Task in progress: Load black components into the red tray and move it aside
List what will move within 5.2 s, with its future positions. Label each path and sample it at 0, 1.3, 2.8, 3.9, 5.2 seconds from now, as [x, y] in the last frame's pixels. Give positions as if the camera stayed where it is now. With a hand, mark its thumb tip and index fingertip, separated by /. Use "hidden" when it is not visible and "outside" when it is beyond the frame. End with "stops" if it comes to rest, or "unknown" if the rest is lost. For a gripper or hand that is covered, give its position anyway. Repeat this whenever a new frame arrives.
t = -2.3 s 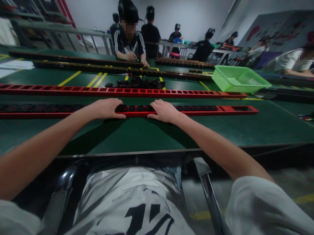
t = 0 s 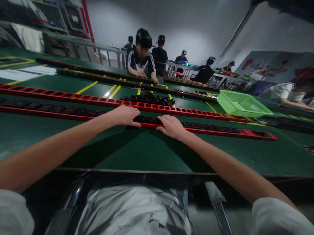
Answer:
long red slotted tray: [145, 122] [143, 122] [145, 111] [148, 102] [151, 97]
long red slotted tray: [135, 105] [145, 106] [135, 139] stops
bunch of black components: [54, 109] [74, 113] [52, 98] [99, 97] hidden
bunch of black components: [216, 129] hidden [217, 120] [205, 109] [198, 110]
left hand: [140, 126]/[137, 118] [107, 105]/[105, 99] [112, 109]/[108, 104] [124, 96]/[118, 95] [124, 87]/[113, 93]
right hand: [157, 128]/[157, 119] [192, 121]/[193, 115] [174, 120]/[174, 114] [169, 110]/[171, 103] [177, 108]/[179, 104]

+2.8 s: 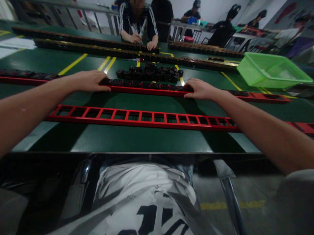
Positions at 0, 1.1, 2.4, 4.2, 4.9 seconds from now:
long red slotted tray: [147, 87] [150, 76] [154, 68] [142, 73] [147, 75]
bunch of black components: [34, 76] [92, 72] hidden hidden hidden
bunch of black components: [235, 93] [219, 81] [210, 80] stops
left hand: [110, 87]/[105, 81] [121, 69]/[114, 70] [119, 56]/[108, 67] unknown
right hand: [183, 96]/[182, 89] [177, 85]/[179, 75] [186, 80]/[189, 74] [199, 75]/[203, 70] [190, 83]/[200, 74]

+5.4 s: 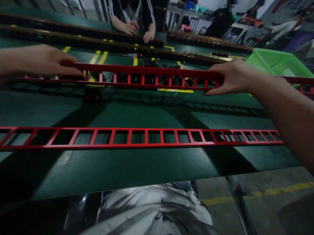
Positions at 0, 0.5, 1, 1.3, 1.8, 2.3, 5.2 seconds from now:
long red slotted tray: [147, 78] [144, 98] [145, 87] [142, 99] [144, 102] stops
bunch of black components: hidden [35, 65] [35, 65] [35, 65] [35, 65] [84, 67] [124, 74]
bunch of black components: [221, 83] [221, 83] [221, 83] [221, 83] [217, 82] [200, 83] [173, 72]
right hand: [197, 92]/[207, 80] [194, 102]/[199, 101] [191, 93]/[194, 91] [195, 107]/[198, 108] [244, 71]/[242, 74] [202, 77]/[201, 76] [169, 91]/[164, 87]

